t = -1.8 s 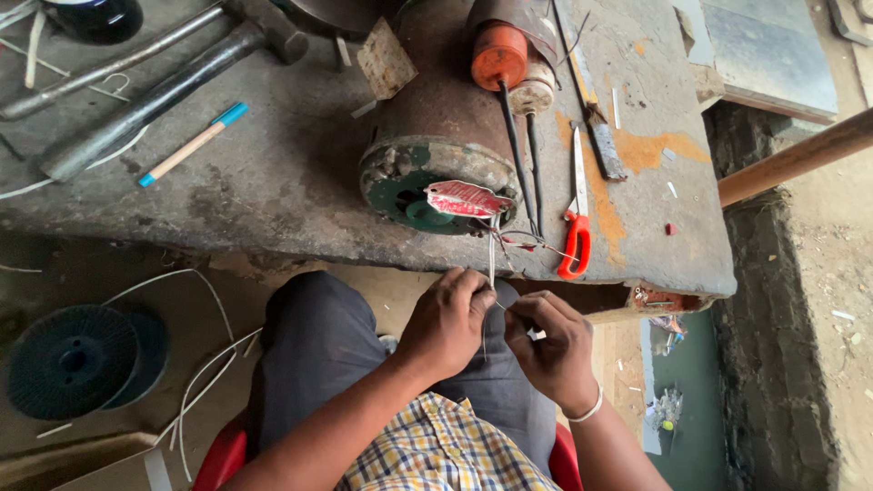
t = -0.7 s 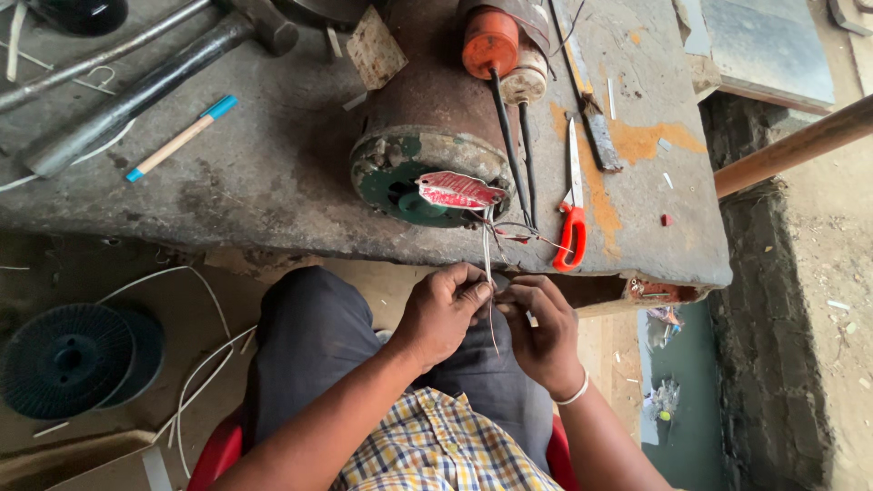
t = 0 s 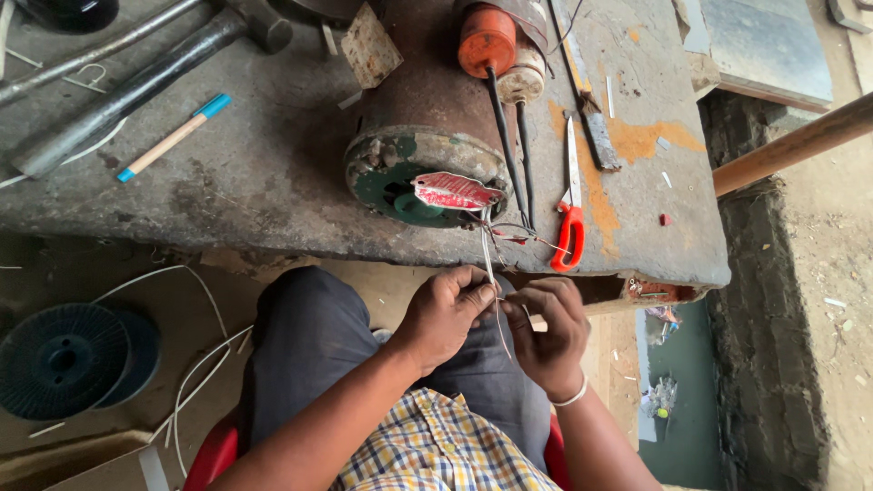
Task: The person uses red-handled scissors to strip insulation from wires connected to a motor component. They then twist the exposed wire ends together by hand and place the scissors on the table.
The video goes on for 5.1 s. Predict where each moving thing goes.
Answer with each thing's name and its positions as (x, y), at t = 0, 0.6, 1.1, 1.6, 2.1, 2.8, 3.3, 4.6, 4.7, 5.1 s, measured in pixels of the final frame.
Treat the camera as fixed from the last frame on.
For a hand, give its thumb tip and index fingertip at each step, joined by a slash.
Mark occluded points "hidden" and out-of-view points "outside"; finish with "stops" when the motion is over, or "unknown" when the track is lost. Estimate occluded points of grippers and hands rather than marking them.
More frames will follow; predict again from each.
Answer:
pair of white-sleeved motor wires with copper ends: (491, 280) (497, 275) (495, 276) (490, 275) (490, 275) (497, 285) (485, 291) (447, 289) (450, 290) (455, 294)
left hand: (493, 288)/(498, 294) (499, 283)/(501, 289) (497, 282)/(490, 285) (491, 282)/(484, 284) (492, 281)/(484, 283) (498, 296)/(506, 299) (489, 312)/(492, 312) (435, 321)/(425, 322) (438, 325)/(430, 323) (442, 326)/(449, 321)
right hand: (507, 298)/(517, 295) (511, 300)/(524, 290) (503, 300)/(512, 293) (522, 315)/(515, 321) (499, 301)/(504, 288) (519, 306)/(505, 304) (508, 335)/(494, 349) (495, 323)/(482, 333) (495, 323)/(484, 332) (497, 318)/(489, 328)

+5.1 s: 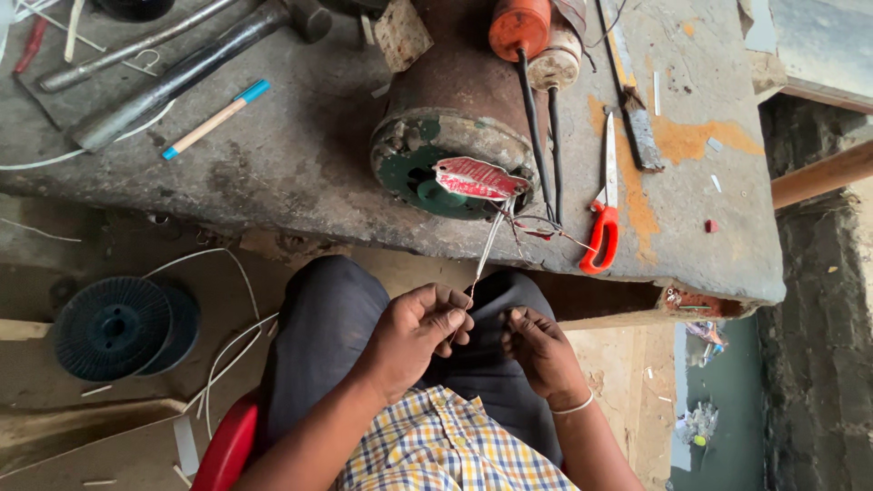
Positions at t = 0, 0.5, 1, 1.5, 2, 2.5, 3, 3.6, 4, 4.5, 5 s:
pair of white-sleeved motor wires with copper ends: (475, 282) (482, 283) (482, 282) (468, 274) (452, 264) (453, 267) (475, 279) (482, 280) (481, 277) (490, 283) (489, 280)
left hand: (460, 312)/(467, 309) (463, 309)/(479, 309) (476, 315)/(480, 316) (465, 306)/(459, 301) (440, 292)/(439, 276) (434, 308)/(431, 275) (455, 307)/(473, 305) (469, 301)/(474, 320) (476, 297)/(463, 314) (455, 294)/(466, 303) (477, 281)/(496, 283)

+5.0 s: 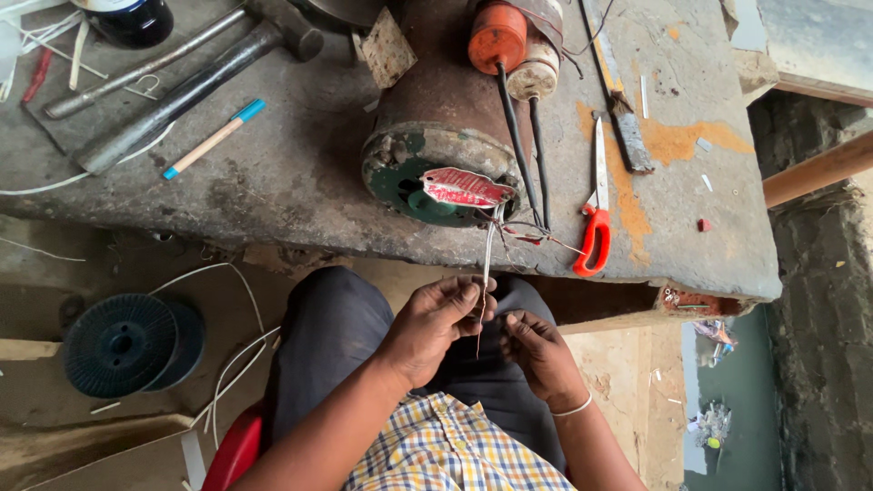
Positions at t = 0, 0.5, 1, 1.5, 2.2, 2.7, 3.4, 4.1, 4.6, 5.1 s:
pair of white-sleeved motor wires with copper ends: (484, 286) (487, 283) (488, 283) (486, 281) (490, 291) (478, 283) (505, 284) (512, 288) stops
left hand: (472, 288)/(490, 290) (482, 284)/(494, 292) (483, 280)/(493, 289) (479, 279)/(487, 289) (489, 314)/(492, 310) (473, 304)/(482, 298) (513, 326)/(515, 322) (456, 322)/(456, 331) (436, 316)/(432, 315) (433, 258)/(438, 232)
right hand: (514, 318)/(506, 327) (515, 317)/(505, 324) (515, 316)/(504, 323) (513, 317)/(504, 324) (513, 320)/(503, 331) (513, 320)/(506, 331) (524, 321)/(519, 312) (465, 366)/(460, 344) (470, 344)/(466, 344) (524, 334)/(520, 337)

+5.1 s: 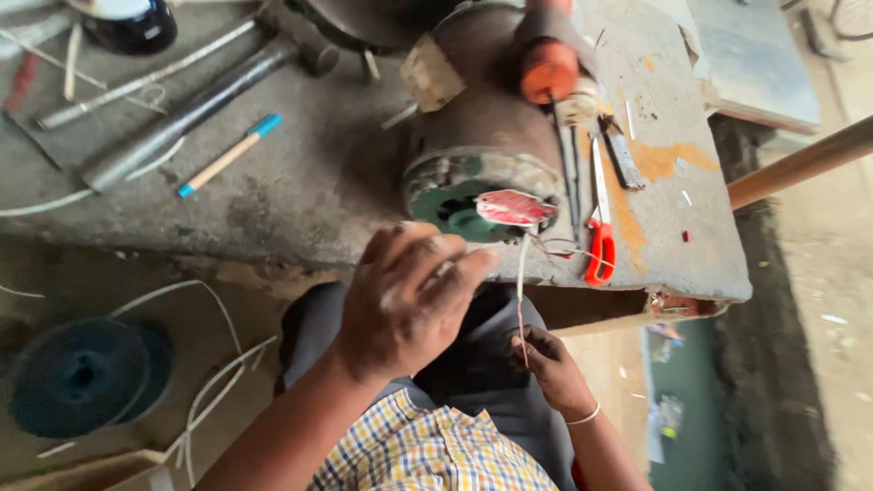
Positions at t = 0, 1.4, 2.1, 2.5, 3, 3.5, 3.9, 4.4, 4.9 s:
thin red motor wire with bare tip: (573, 251) (573, 251) (573, 251) (573, 251) (573, 251) (573, 251) (556, 256) (546, 267) (573, 270)
left hand: (470, 277)/(483, 255) (494, 298)/(499, 291) (473, 300)/(477, 296) (517, 286)/(528, 294) (507, 287)/(495, 284) (583, 307)/(583, 306) (560, 263)/(565, 276) (547, 271)/(526, 281) (529, 295)/(540, 299)

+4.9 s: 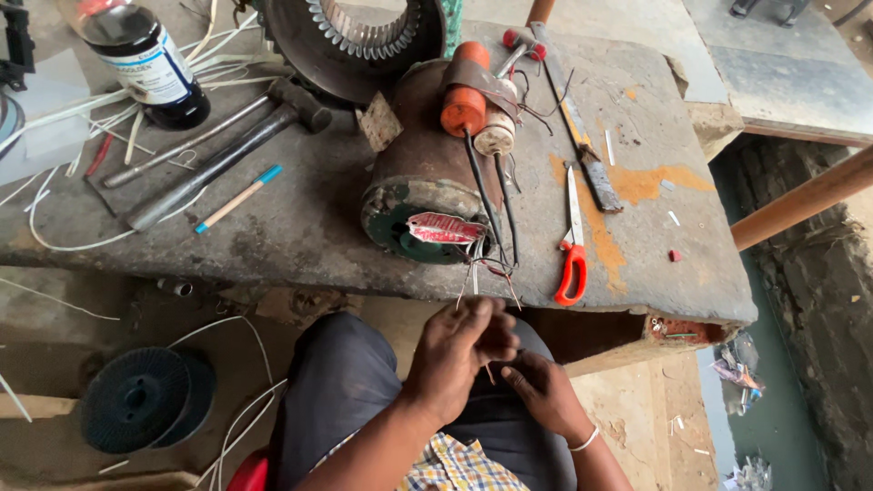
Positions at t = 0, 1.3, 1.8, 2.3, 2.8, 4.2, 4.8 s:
left hand: (481, 306)/(496, 311) (368, 321)/(368, 316) (357, 333)/(361, 340) (361, 334)/(366, 342) (351, 332)/(358, 335) (488, 23)/(487, 20) (402, 21)/(444, 24)
right hand: (503, 372)/(506, 373) outside (537, 465)/(508, 473) (528, 451)/(497, 462) (482, 441)/(467, 450) (495, 402)/(498, 392) (495, 394)/(499, 386)

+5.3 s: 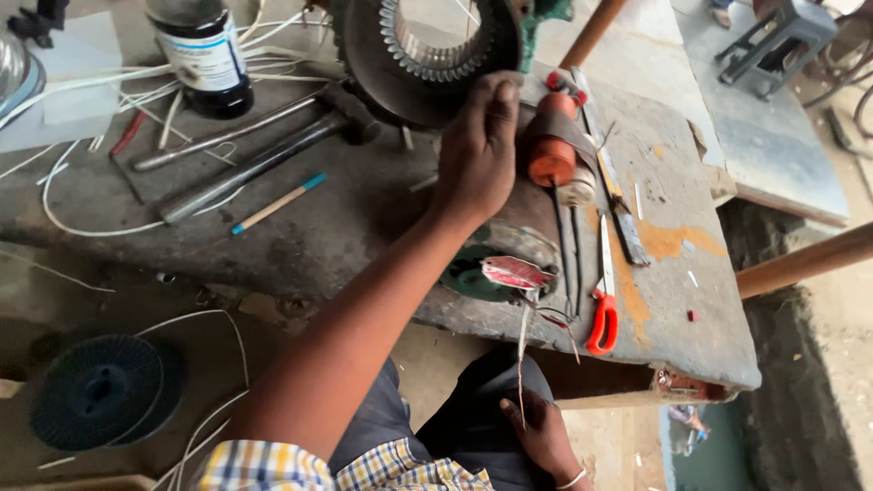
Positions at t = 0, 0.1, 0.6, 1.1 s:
left hand: (506, 87)/(516, 79) (504, 85)/(519, 75) (592, 144)/(572, 96) (535, 172)/(516, 118)
right hand: (505, 402)/(511, 400) (503, 403)/(510, 407) (499, 401)/(503, 398) (438, 405)/(436, 407)

